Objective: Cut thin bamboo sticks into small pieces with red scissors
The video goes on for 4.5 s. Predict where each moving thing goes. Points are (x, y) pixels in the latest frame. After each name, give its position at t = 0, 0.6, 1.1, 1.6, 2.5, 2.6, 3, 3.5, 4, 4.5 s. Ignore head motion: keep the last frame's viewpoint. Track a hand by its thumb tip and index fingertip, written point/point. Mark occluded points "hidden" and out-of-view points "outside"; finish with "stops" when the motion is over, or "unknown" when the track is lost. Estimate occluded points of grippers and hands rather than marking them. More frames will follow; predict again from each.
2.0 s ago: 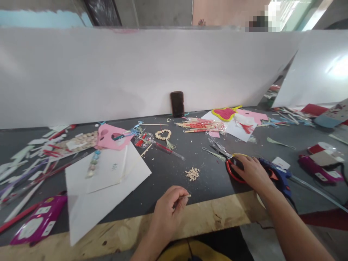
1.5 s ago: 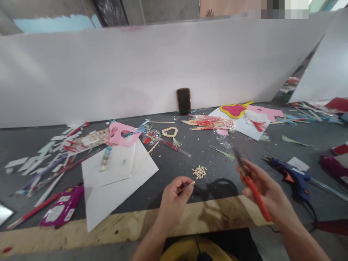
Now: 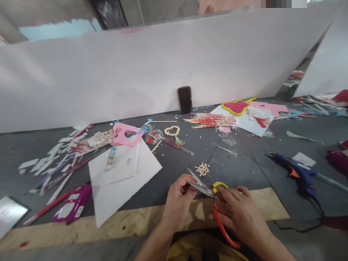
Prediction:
right hand: (212, 208)/(214, 191) (213, 207)/(215, 190) (214, 211)/(216, 190) (216, 205)/(218, 194) (215, 208)/(218, 191) (216, 205)/(218, 190) (216, 201)/(220, 198) (215, 205)/(218, 191) (218, 200)/(220, 193) (217, 204)/(220, 191)

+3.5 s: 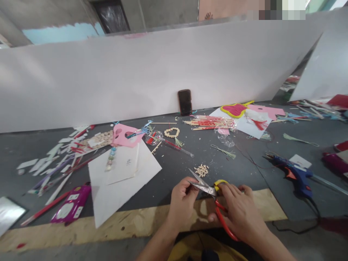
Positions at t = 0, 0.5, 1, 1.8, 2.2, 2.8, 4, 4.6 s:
left hand: (198, 184)/(199, 187) (200, 184)/(201, 188) (198, 184)/(200, 188) (200, 183)/(202, 190) (199, 182)/(202, 186) (202, 184)/(204, 190) (204, 183)/(204, 186) (204, 181)/(205, 190)
right hand: (214, 206)/(217, 191) (216, 200)/(218, 193) (215, 205)/(218, 191) (216, 200)/(222, 200) (216, 202)/(219, 194) (217, 199)/(223, 200) (219, 198)/(222, 195) (219, 197)/(224, 198)

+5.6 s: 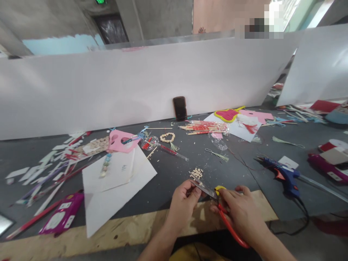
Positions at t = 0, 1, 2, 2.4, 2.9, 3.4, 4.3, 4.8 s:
scissors with red and yellow handles: (217, 199) (218, 201) (219, 207) (220, 207) (217, 201) (219, 201) stops
left hand: (201, 186)/(201, 192) (201, 187)/(202, 194) (200, 188)/(199, 200) (200, 187)/(200, 199) (202, 188)/(202, 199) (201, 189)/(203, 197) (201, 183)/(204, 187) (201, 185)/(203, 193)
right hand: (216, 201)/(219, 197) (216, 201)/(220, 201) (219, 212)/(229, 227) (214, 217)/(223, 217) (213, 212)/(216, 200) (215, 201)/(220, 200) (220, 206)/(222, 197) (216, 206)/(222, 200)

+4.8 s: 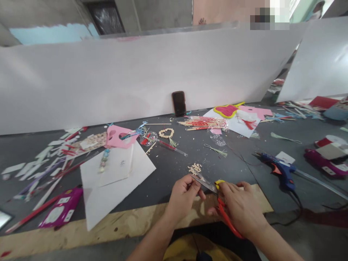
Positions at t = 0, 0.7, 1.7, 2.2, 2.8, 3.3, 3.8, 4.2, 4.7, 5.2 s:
right hand: (214, 199)/(220, 193) (213, 196)/(220, 199) (214, 192)/(221, 197) (212, 194)/(217, 187) (212, 196)/(215, 186) (211, 191)/(218, 192) (213, 195)/(216, 185) (213, 191)/(216, 190) (213, 192)/(216, 190) (214, 193)/(217, 192)

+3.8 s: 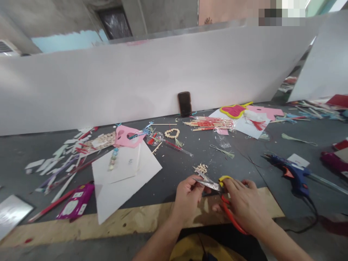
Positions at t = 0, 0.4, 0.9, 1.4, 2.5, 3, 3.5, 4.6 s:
scissors with red and yellow handles: (221, 191) (221, 193) (222, 192) (223, 193) (224, 190) (224, 195) (224, 196) (235, 170)
left hand: (203, 181)/(206, 184) (206, 183)/(209, 188) (206, 182)/(207, 185) (206, 183)/(210, 191) (208, 181)/(212, 194) (210, 185)/(213, 198) (210, 185)/(212, 200) (193, 174)/(196, 183)
right hand: (220, 197)/(223, 187) (220, 193)/(223, 192) (220, 194)/(223, 192) (221, 195)/(224, 195) (223, 195)/(224, 189) (223, 203)/(222, 196) (219, 204)/(222, 195) (231, 173)/(241, 176)

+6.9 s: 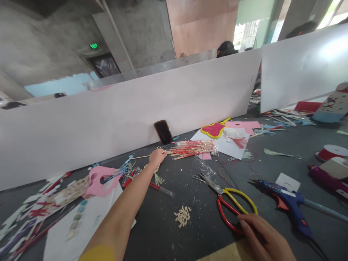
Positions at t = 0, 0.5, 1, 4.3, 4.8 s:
short bamboo piece: (165, 152) (179, 178) (183, 204) hidden hidden
left hand: (166, 154)/(164, 151) (181, 182)/(182, 182) (184, 205)/(187, 209) unknown
right hand: (242, 224)/(237, 221) (242, 223)/(238, 219) (241, 227)/(237, 222) (170, 130)/(173, 127) (206, 162)/(204, 168)

